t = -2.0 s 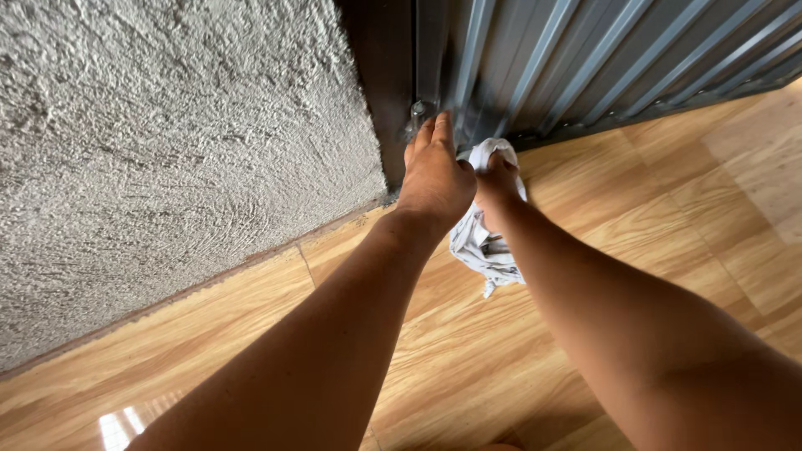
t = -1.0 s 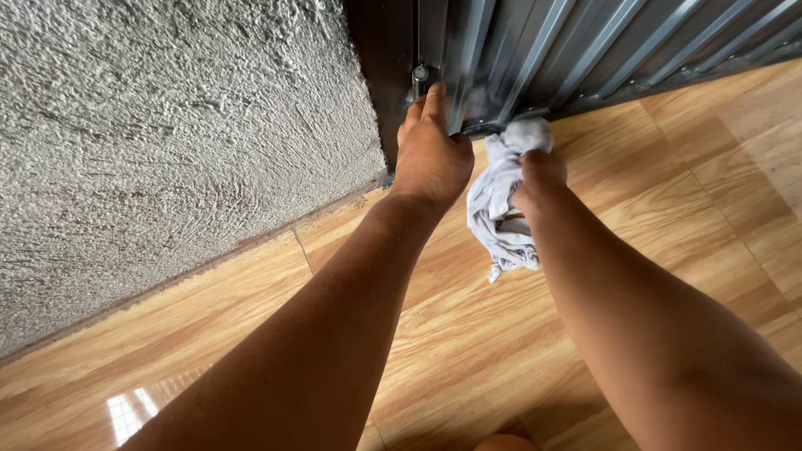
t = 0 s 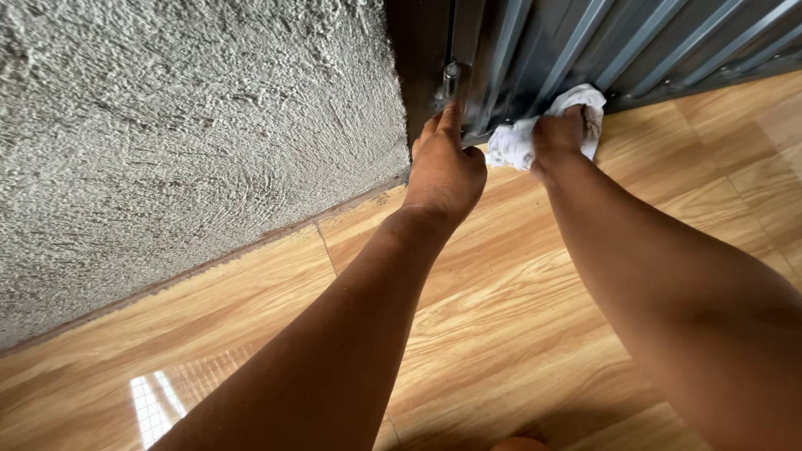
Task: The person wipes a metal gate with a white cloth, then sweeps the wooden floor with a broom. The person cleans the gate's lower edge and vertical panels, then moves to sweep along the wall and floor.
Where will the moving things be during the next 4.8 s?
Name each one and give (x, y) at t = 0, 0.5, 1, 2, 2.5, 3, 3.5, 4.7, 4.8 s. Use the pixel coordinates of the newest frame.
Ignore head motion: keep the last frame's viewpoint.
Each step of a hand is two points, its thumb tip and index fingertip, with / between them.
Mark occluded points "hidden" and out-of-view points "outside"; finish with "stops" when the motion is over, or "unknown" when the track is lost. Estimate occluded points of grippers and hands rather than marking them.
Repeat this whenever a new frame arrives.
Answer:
white cloth: (546, 128) (559, 88) outside hidden hidden hidden hidden hidden hidden
left hand: (462, 154)/(448, 96) (483, 144)/(467, 86) (516, 137)/(505, 73) outside unknown
right hand: (539, 123)/(566, 106) (679, 6)/(709, 2) outside unknown

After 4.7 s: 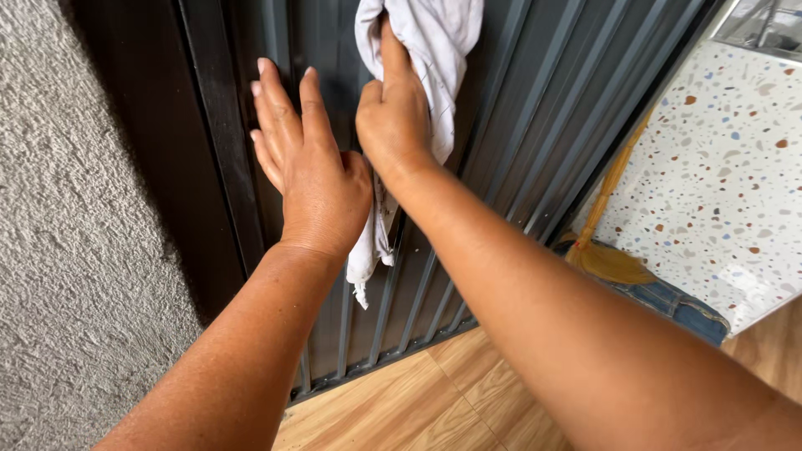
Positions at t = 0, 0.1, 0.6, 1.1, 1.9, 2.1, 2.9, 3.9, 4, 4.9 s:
white cloth: (429, 81) (417, 86) (416, 85) outside hidden hidden hidden hidden outside hidden
left hand: (339, 159)/(310, 72) (346, 146)/(304, 74) (336, 152)/(298, 81) (323, 134)/(295, 34) outside unknown
right hand: (379, 88)/(391, 20) (370, 89)/(382, 21) (373, 96)/(393, 39) outside unknown

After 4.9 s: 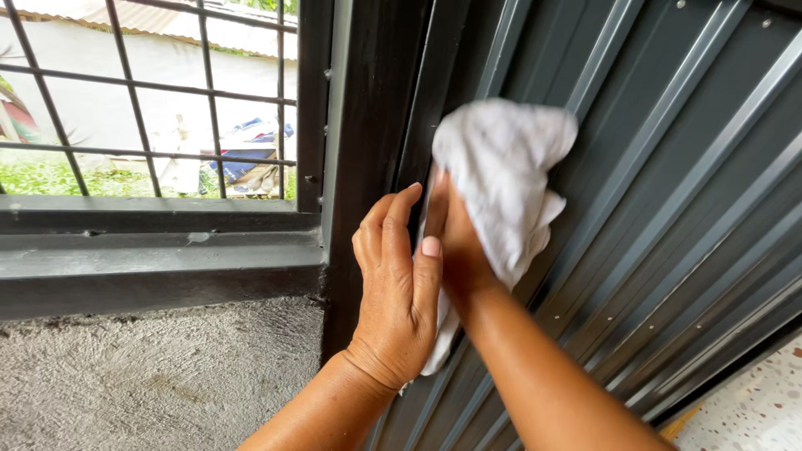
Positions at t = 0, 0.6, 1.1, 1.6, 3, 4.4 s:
white cloth: (499, 188) (646, 236) (636, 235) (761, 151) outside (779, 184)
left hand: (427, 243)/(409, 191) (541, 263)/(530, 209) (582, 258)/(574, 212) (628, 265)/(612, 226) (701, 236)/(694, 185) (622, 229)/(685, 175)
right hand: (440, 153)/(442, 126) (632, 143)/(631, 116) (594, 201)/(602, 183) (741, 100)/(758, 73) (789, 151)/outside outside

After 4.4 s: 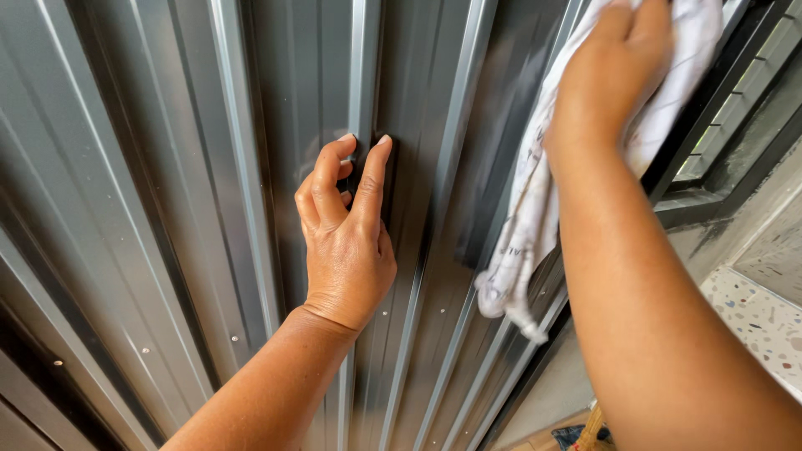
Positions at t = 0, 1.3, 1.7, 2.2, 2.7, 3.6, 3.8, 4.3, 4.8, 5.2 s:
white cloth: (564, 144) (615, 192) (614, 199) (575, 284) (637, 201) (534, 342) (552, 302) (472, 392) (537, 227) (446, 356)
left hand: (351, 223)/(388, 143) (354, 218)/(398, 159) (357, 228)/(400, 166) (368, 219)/(409, 176) (362, 219)/(404, 180) (364, 224)/(405, 184) (360, 229)/(406, 185) (364, 232)/(406, 189) (373, 232)/(394, 191) (356, 267)/(363, 220)
right hand: (625, 7)/outside (695, 54)/(711, 34) (620, 139)/(631, 132) (670, 193)/(658, 188) (749, 27)/(752, 30) (577, 291)/(583, 295) (611, 243)/(609, 240) (535, 312)/(532, 309) (567, 196)/(554, 184) (435, 325)/(442, 314)

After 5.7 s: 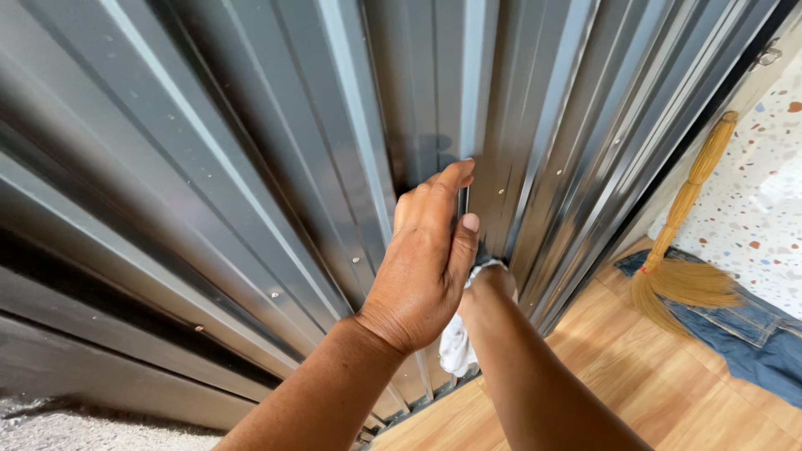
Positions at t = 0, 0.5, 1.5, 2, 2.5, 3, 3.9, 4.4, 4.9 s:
white cloth: (464, 328) (527, 186) (405, 311) (414, 313) (392, 364) (338, 377) (494, 255) (665, 193) (730, 68)
left hand: (472, 216)/(467, 162) (459, 210)/(457, 162) (342, 235)/(381, 231) (316, 238)/(358, 237) (285, 260)/(327, 263) (280, 257)/(326, 268) (438, 289)/(455, 309) (545, 261)/(553, 251) (566, 176)/(563, 171)
right hand: (491, 229)/(466, 227) (515, 178)/(505, 158) (437, 235)/(425, 233) (385, 293)/(396, 288) (414, 330)/(398, 335) (346, 321)/(319, 314) (565, 204)/(509, 203) (747, 88)/(718, 84) (726, 10)/outside

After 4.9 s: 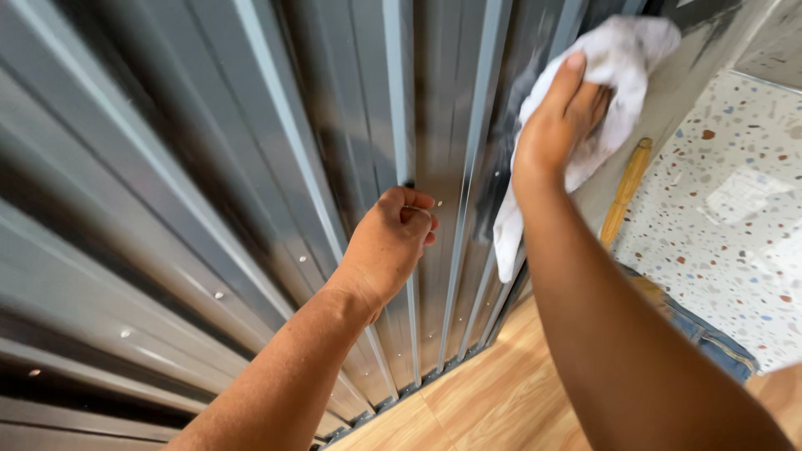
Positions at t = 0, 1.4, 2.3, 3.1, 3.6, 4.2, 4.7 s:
white cloth: (589, 113) (609, 94) (449, 274) (237, 355) outside (152, 415) outside
left hand: (420, 215)/(428, 208) (419, 208)/(427, 215) (421, 212)/(428, 212) (221, 345)/(260, 352) outside/(143, 444) outside/(64, 396) outside
right hand: (575, 62)/(591, 49) (632, 54)/(634, 49) (490, 208)/(478, 207) (110, 251)/(134, 244) outside (127, 307)/(137, 304) (176, 285)/(153, 278)

